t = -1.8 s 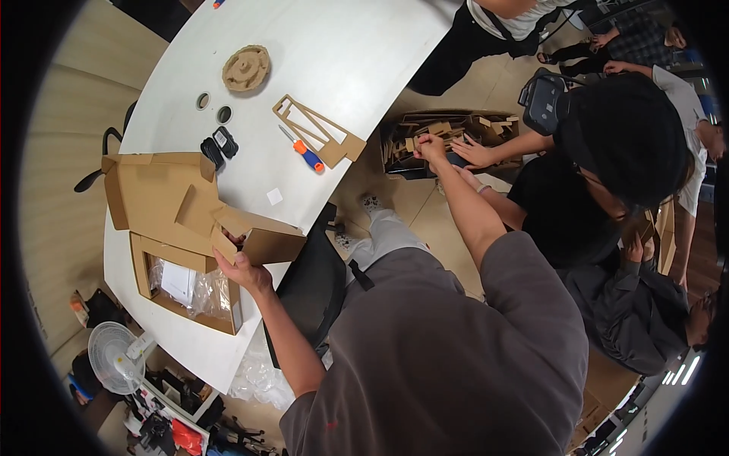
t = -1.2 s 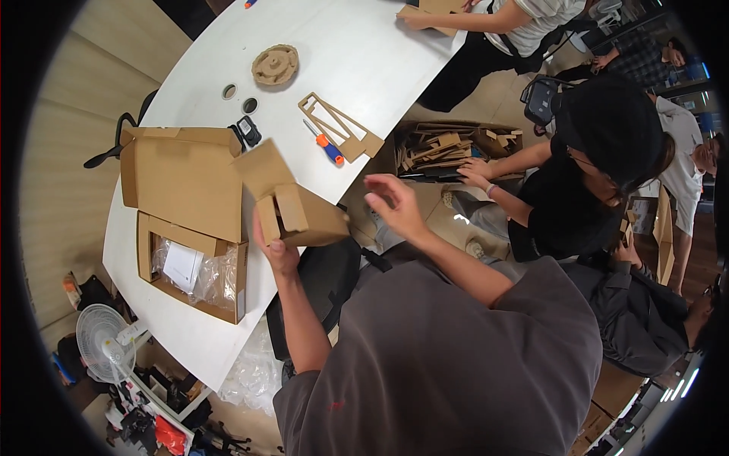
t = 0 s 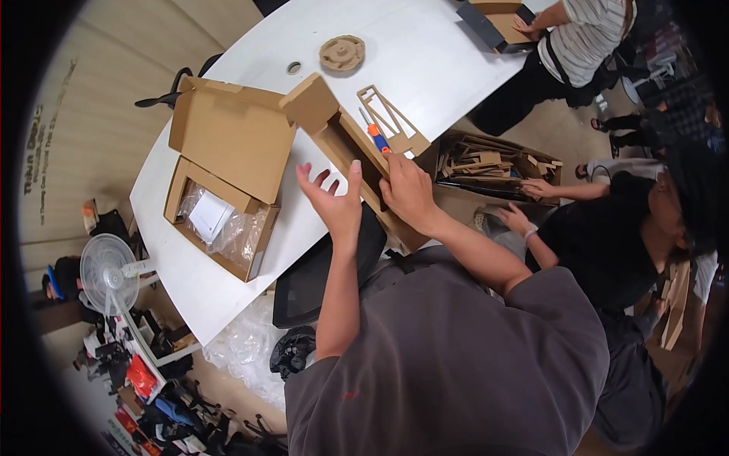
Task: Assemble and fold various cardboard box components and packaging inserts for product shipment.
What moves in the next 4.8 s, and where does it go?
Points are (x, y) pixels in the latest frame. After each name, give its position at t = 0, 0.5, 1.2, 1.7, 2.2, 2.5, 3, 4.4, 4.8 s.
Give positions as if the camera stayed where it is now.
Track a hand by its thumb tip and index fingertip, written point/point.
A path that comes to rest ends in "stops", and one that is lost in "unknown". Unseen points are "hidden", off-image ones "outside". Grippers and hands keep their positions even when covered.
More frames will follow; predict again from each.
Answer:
long narrow cardboard box insert: (359, 160) (339, 155) (312, 145) (299, 145) (278, 185) (273, 192) (278, 194) (325, 161) (332, 157)
left hand: (349, 167)/(307, 164) (338, 164)/(296, 148) (297, 158)/(301, 142) (287, 163)/(279, 138) (273, 170)/(282, 151) (273, 178)/(274, 162) (252, 195)/(253, 178) (333, 183)/(299, 154) (351, 188)/(307, 165)
right hand: (386, 179)/(388, 157) (365, 173)/(364, 149) (345, 148)/(348, 147) (333, 152)/(337, 146) (331, 163)/(312, 160) (317, 238)/(298, 193) (326, 218)/(313, 166) (331, 181)/(314, 158) (333, 153)/(317, 126)

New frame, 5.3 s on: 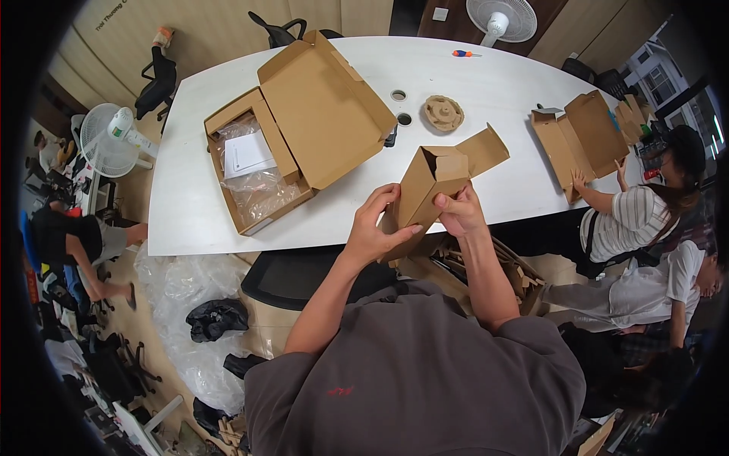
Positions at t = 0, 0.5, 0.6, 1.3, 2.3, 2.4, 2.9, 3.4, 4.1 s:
long narrow cardboard box insert: (426, 196) (431, 198) (432, 198) (428, 212) (432, 193) (432, 193) (435, 203) (436, 186) (427, 190)
left hand: (416, 231)/(403, 191) (422, 217)/(416, 193) (424, 217)/(416, 193) (415, 193)/(403, 178) (402, 172)/(397, 172) (403, 172)/(397, 172) (407, 182)/(397, 174) (411, 181)/(399, 177) (408, 185)/(398, 160)
right hand: (438, 197)/(432, 166) (440, 209)/(428, 187) (441, 207)/(428, 190) (435, 168)/(418, 173) (417, 152)/(412, 159) (418, 152)/(414, 158) (417, 156)/(414, 164) (422, 156)/(418, 159) (413, 192)/(404, 167)

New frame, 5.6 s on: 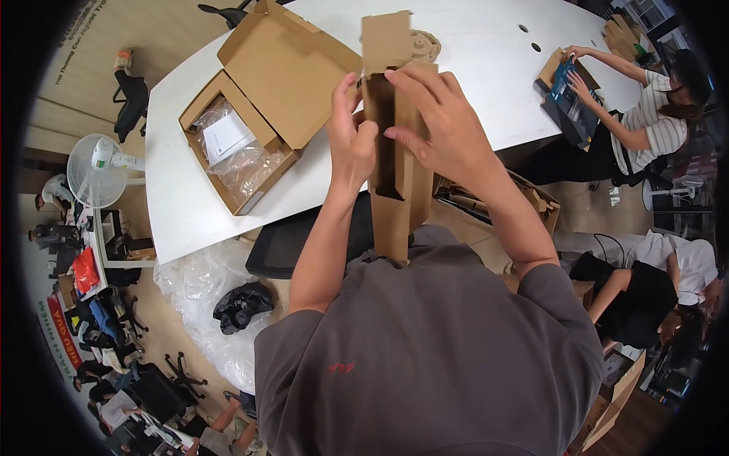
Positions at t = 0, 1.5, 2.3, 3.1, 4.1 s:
long narrow cardboard box insert: (396, 154) (403, 151) (383, 129) (406, 141) (391, 140)
left hand: (369, 120)/(355, 75) (388, 130)/(383, 126) (365, 125)/(366, 128) (381, 148)/(376, 138) (370, 128)/(369, 133)
right hand: (406, 124)/(394, 75) (418, 126)/(438, 80) (381, 169)/(427, 100) (432, 116)/(424, 108) (393, 133)/(436, 73)

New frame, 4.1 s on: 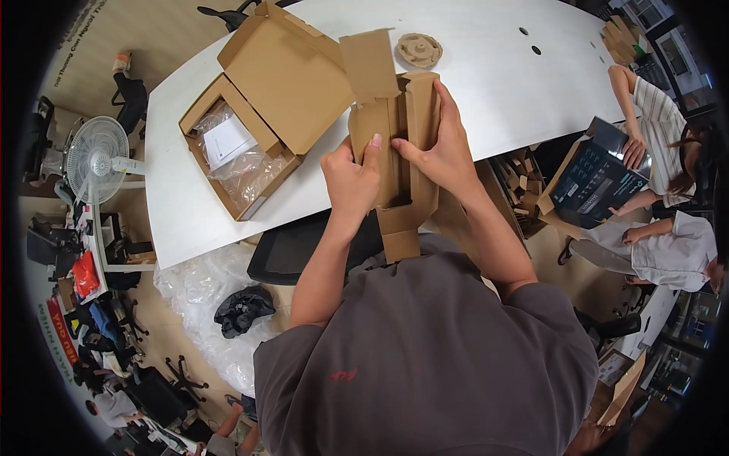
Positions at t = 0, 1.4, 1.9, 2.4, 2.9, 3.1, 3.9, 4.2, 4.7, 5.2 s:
long narrow cardboard box insert: (396, 148) (401, 144) (415, 127) (412, 158) (383, 156) (386, 157) (395, 143) (414, 153) (429, 169) (404, 152)
left hand: (376, 136)/(374, 141) (382, 129)/(371, 125) (426, 192)/(411, 182) (388, 152)/(405, 159) (355, 136)/(378, 134) (362, 137)/(386, 137) (363, 140)/(378, 130) (386, 149)/(383, 124) (390, 177)/(405, 143) (385, 158)/(389, 126)
right hand: (399, 140)/(442, 81) (413, 143)/(425, 76) (417, 96)/(441, 61) (399, 96)/(416, 89) (411, 160)/(409, 127) (416, 138)/(416, 129) (429, 129)/(433, 132) (445, 138)/(448, 140) (464, 132)/(450, 120) (496, 254)/(469, 173)

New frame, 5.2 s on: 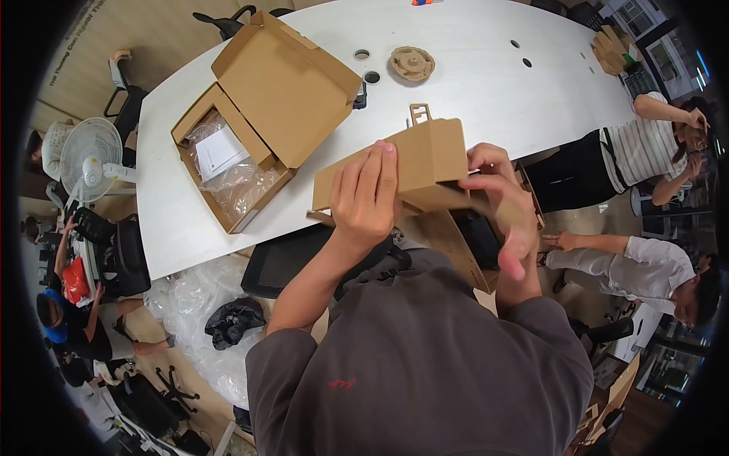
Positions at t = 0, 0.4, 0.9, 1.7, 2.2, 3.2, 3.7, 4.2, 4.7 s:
long narrow cardboard box insert: (401, 171) (410, 172) (413, 173) (441, 161) (409, 203) (400, 207) (391, 202) (408, 199) (422, 215)
left hand: (381, 176)/(386, 145) (391, 176)/(394, 144) (392, 175)/(401, 137) (417, 182)/(420, 137) (419, 180)/(422, 151) (391, 178)/(392, 154) (381, 161)/(375, 149) (386, 159)/(373, 151) (402, 164)/(392, 152)
right hand: (491, 270)/(465, 192) (428, 203)/(434, 176) (427, 212)/(427, 186) (440, 184)/(438, 149) (428, 171)/(417, 141) (411, 167)/(402, 150) (400, 168)/(392, 151) (400, 183)/(394, 151) (419, 191)/(420, 167)

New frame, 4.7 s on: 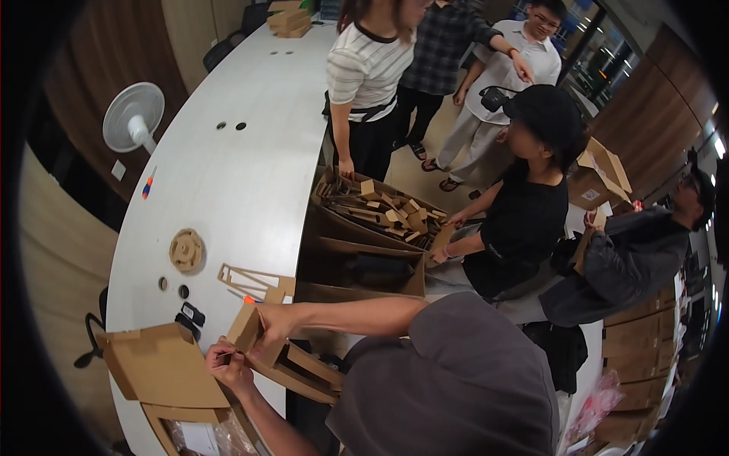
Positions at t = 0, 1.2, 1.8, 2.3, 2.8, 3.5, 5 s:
long narrow cardboard box insert: (285, 359) (348, 405) (360, 392) (343, 379) (339, 356) (333, 352) (326, 443)
left hand: (239, 355)/(231, 351) (322, 366)/(313, 360) (348, 338)/(336, 333) (308, 347)/(296, 335) (320, 333)/(310, 316) (301, 333)/(296, 315) (288, 421)/(294, 395)
right hand: (261, 360)/(244, 349) (333, 395)/(337, 386) (357, 370)/(363, 360) (332, 356)/(329, 315) (326, 358)/(329, 306) (351, 353)/(349, 327) outside/(359, 440)

